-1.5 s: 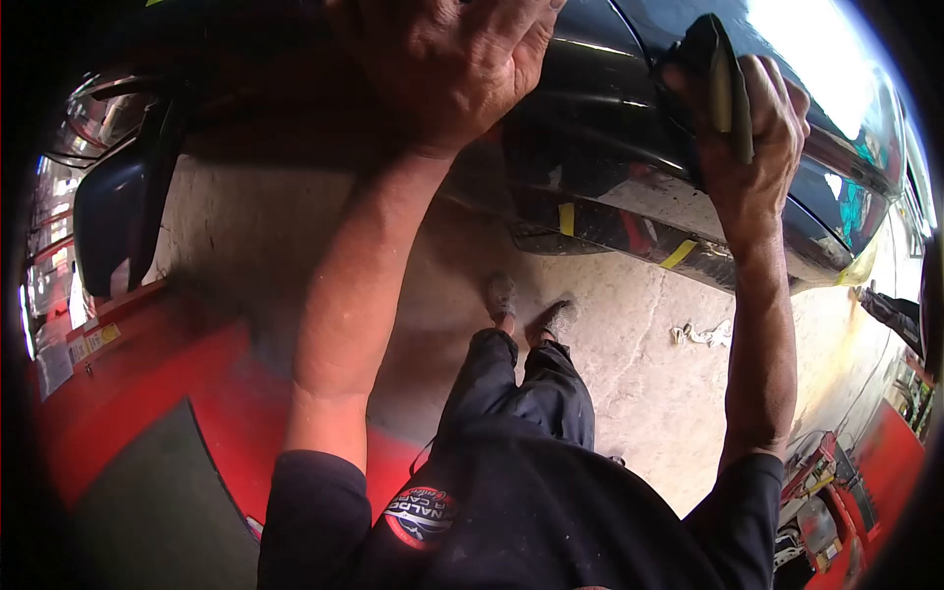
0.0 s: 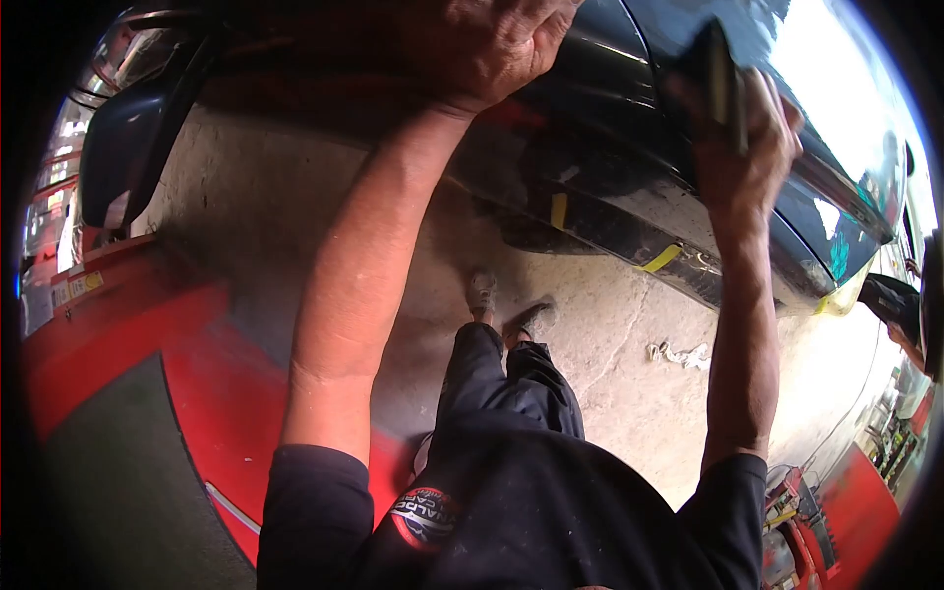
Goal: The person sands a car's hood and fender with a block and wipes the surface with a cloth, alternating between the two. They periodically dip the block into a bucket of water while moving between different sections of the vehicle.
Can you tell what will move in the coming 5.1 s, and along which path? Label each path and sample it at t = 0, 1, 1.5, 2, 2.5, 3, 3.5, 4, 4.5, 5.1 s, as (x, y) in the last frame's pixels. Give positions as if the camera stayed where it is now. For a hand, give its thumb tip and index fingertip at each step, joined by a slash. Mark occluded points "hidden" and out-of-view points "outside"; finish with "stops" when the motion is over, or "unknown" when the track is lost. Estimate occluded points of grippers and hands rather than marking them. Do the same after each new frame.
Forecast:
black sandpaper block: (711, 81) (691, 109) (730, 142) (698, 128) (701, 128) (696, 14) (771, 365) (742, 378) (688, 323) (714, 112)
blue cloth: hidden outside outside hidden hidden hidden hidden (687, 79) (526, 34) (460, 41)
left hand: outside outside outside outside outside outside (802, 174)/(808, 176) (691, 117)/(690, 114) (575, 105)/(588, 92) (502, 109)/(508, 104)
right hand: (680, 85)/(718, 70) (706, 132)/(724, 87) (729, 148)/(743, 113) (698, 126)/(703, 86) (680, 115)/(708, 95) (657, 11)/(706, 17) (763, 354)/(777, 333) (749, 380)/(756, 361) (668, 308)/(708, 295) (670, 79)/(699, 112)

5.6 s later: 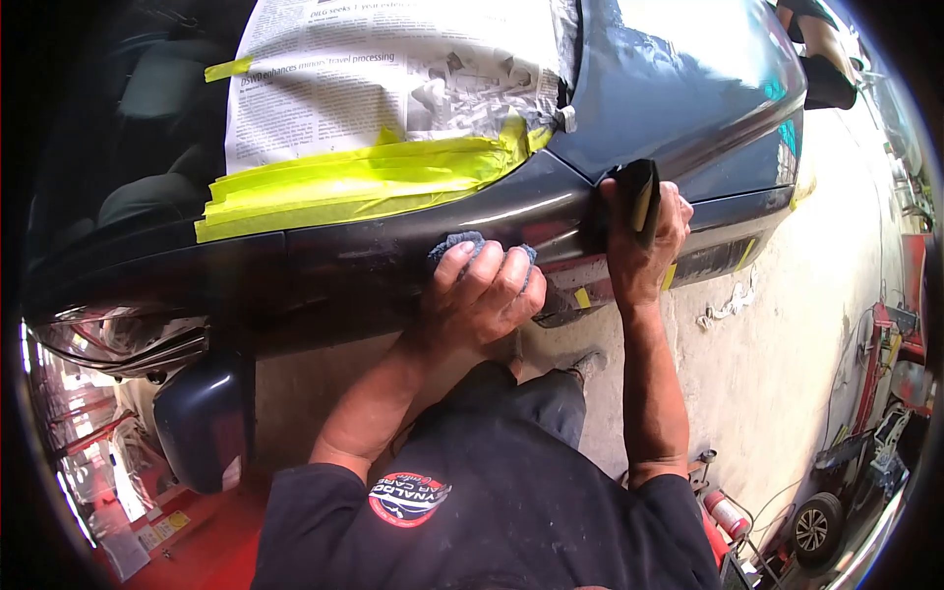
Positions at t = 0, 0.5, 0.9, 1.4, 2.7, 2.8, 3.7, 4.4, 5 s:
black sandpaper block: (634, 199) (655, 192) (629, 191) (604, 200) (722, 185) (741, 166) (756, 157) (777, 98) (804, 83)
blue cloth: (472, 246) (475, 245) (483, 253) (488, 252) (489, 253) (491, 252) (540, 241) (737, 130) (732, 129)
left hand: (525, 277)/(531, 275) (528, 279)/(529, 276) (532, 279)/(532, 277) (534, 277)/(535, 277) (531, 276)/(531, 275) (534, 276)/(534, 274) (570, 264)/(568, 258) (746, 142)/(741, 137) (739, 141)/(734, 134)
right hand: (603, 180)/(631, 193) (609, 188)/(644, 186) (613, 180)/(637, 191) (611, 226)/(650, 184) (732, 209)/(742, 163) (746, 187)/(758, 158) (758, 180)/(767, 146) (773, 112)/(791, 102) (799, 85)/(800, 92)

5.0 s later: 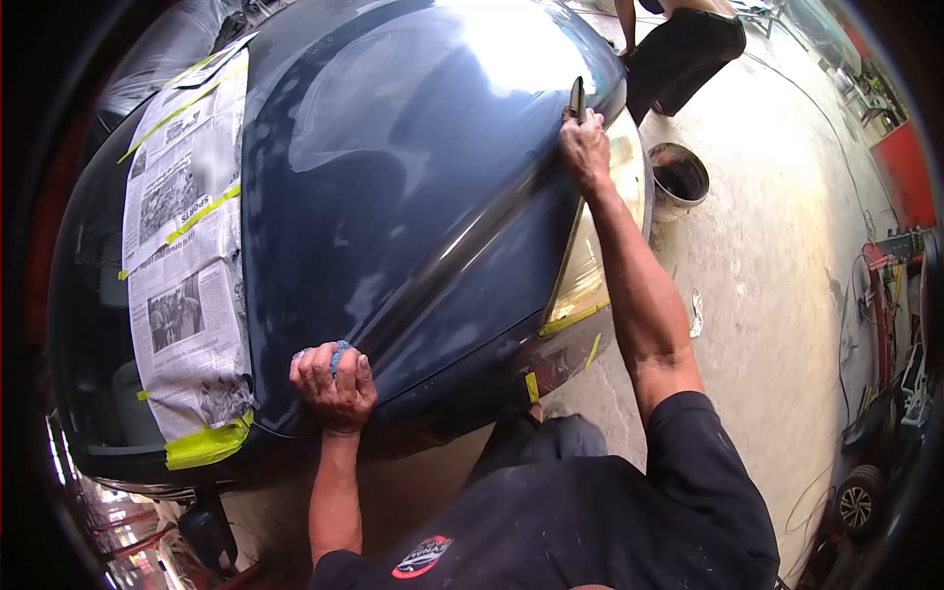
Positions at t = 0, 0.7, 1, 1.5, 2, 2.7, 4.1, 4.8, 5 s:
black sandpaper block: (577, 103) (563, 128) (601, 93) (598, 104) (616, 83) (605, 96) (616, 96) (606, 98) (615, 68)
blue cloth: (339, 355) (464, 211) (518, 158) (516, 155) (515, 153) stops
left hand: (359, 356)/(351, 353) (513, 159)/(502, 161) (519, 142)/(505, 147) stops
right hand: (563, 116)/(581, 119) (566, 143)/(592, 111) (595, 104)/(615, 93) (598, 110)/(614, 100) (613, 86)/(625, 85) (600, 101)/(620, 91) (618, 101)/(625, 90) (611, 116)/(621, 86) (614, 88)/(621, 67)

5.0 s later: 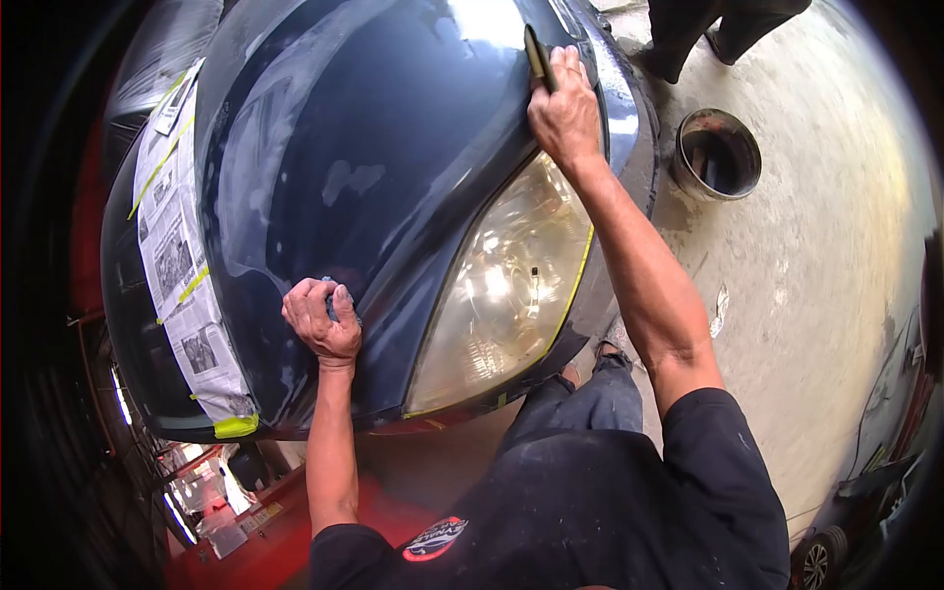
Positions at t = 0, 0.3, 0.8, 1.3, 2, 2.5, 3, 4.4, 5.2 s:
black sandpaper block: (538, 62) (499, 69) (487, 113) (498, 74) (492, 103) (478, 32) (488, 21) (719, 151) hidden
blue cloth: (330, 295) (330, 298) (328, 298) (327, 298) (329, 300) (320, 294) (318, 297) (587, 81) (723, 128)
left hand: (340, 285)/(332, 285) (341, 285)/(333, 286) (341, 285)/(332, 287) (338, 284)/(331, 286) (338, 283)/(329, 285) (337, 287)/(327, 288) (336, 286)/(324, 287) (657, 76)/(647, 80) (736, 157)/(725, 166)
right hand: (533, 102)/(553, 56) (515, 104)/(514, 47) (511, 145)/(512, 82) (524, 95)/(524, 45) (516, 125)/(502, 69) (498, 64)/(483, 16) (514, 42)/(486, 4) (733, 169)/(721, 158) (740, 174)/(736, 167)

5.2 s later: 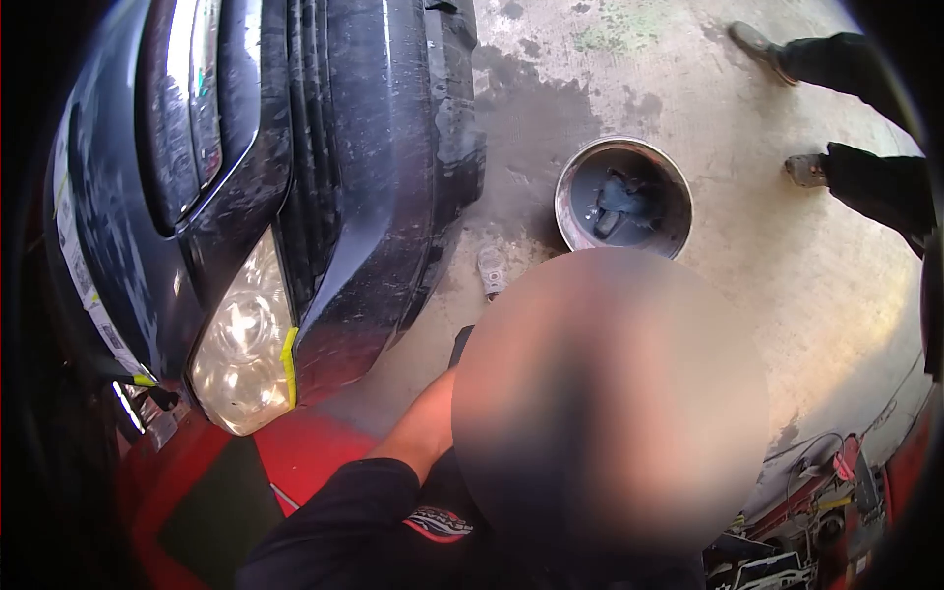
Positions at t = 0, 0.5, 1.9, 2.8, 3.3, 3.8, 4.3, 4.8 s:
black sandpaper block: hidden hidden (604, 220) (632, 234) (644, 240) (553, 271) (523, 305) (467, 331)
blue cloth: (619, 202) hidden hidden hidden (620, 214) (565, 265) (331, 376) (124, 244)
left hand: (596, 269)/(592, 256) (573, 223)/(581, 210) (607, 206)/(604, 205) (619, 182)/(610, 177) (616, 226)/(616, 209) (566, 266)/(554, 246) (319, 373)/(309, 354) (146, 298)/(117, 262)
right hand: (599, 286)/(606, 267) (609, 204)/(617, 216) (603, 244)/(624, 206) (633, 201)/(644, 202) (640, 212)/(654, 214) (572, 268)/(595, 233) (506, 300)/(524, 258) (444, 321)/(486, 251)

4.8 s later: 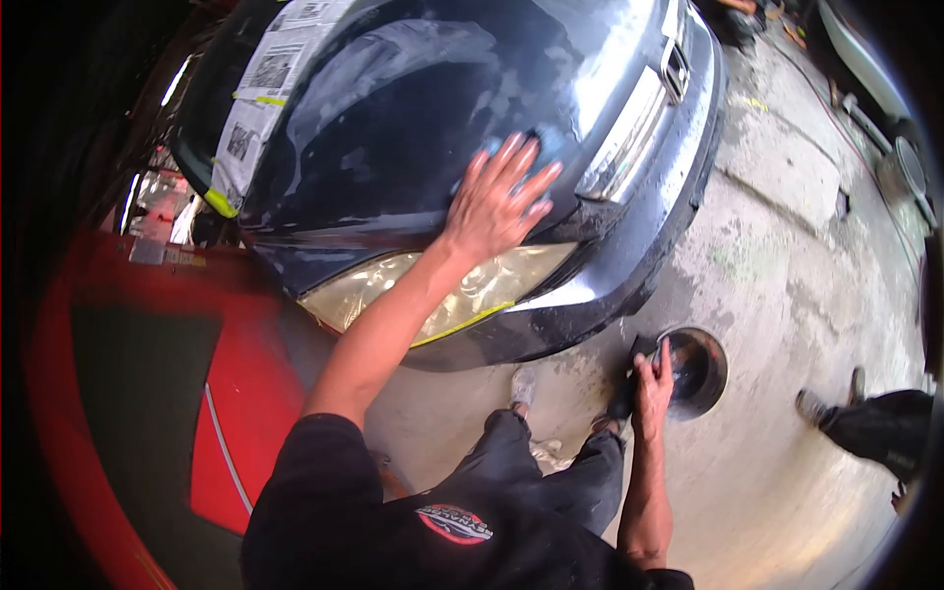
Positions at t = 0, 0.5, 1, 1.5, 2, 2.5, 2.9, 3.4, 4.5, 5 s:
black sandpaper block: (634, 372) (554, 318) (531, 257) (583, 167) (585, 157) (600, 125) (582, 163) (583, 189) (560, 225) (505, 223)
blue cloth: (528, 152) (470, 220) (487, 99) (498, 87) (500, 87) (496, 90) (498, 90) (485, 89) (502, 91) (496, 91)
left hand: (546, 206)/(554, 168) (454, 261)/(463, 256) (487, 127)/(493, 105) (506, 126)/(502, 93) (504, 123)/(498, 97) (496, 119)/(493, 101) (502, 117)/(494, 99) stops
right hand: (638, 359)/(662, 341) (553, 308)/(598, 297) (509, 262)/(560, 245) (565, 183)/(606, 153) (581, 161)/(619, 133) (591, 133)/(630, 106) (572, 171)/(612, 147) (573, 185)/(621, 174) (559, 217)/(609, 224) (498, 231)/(539, 211)

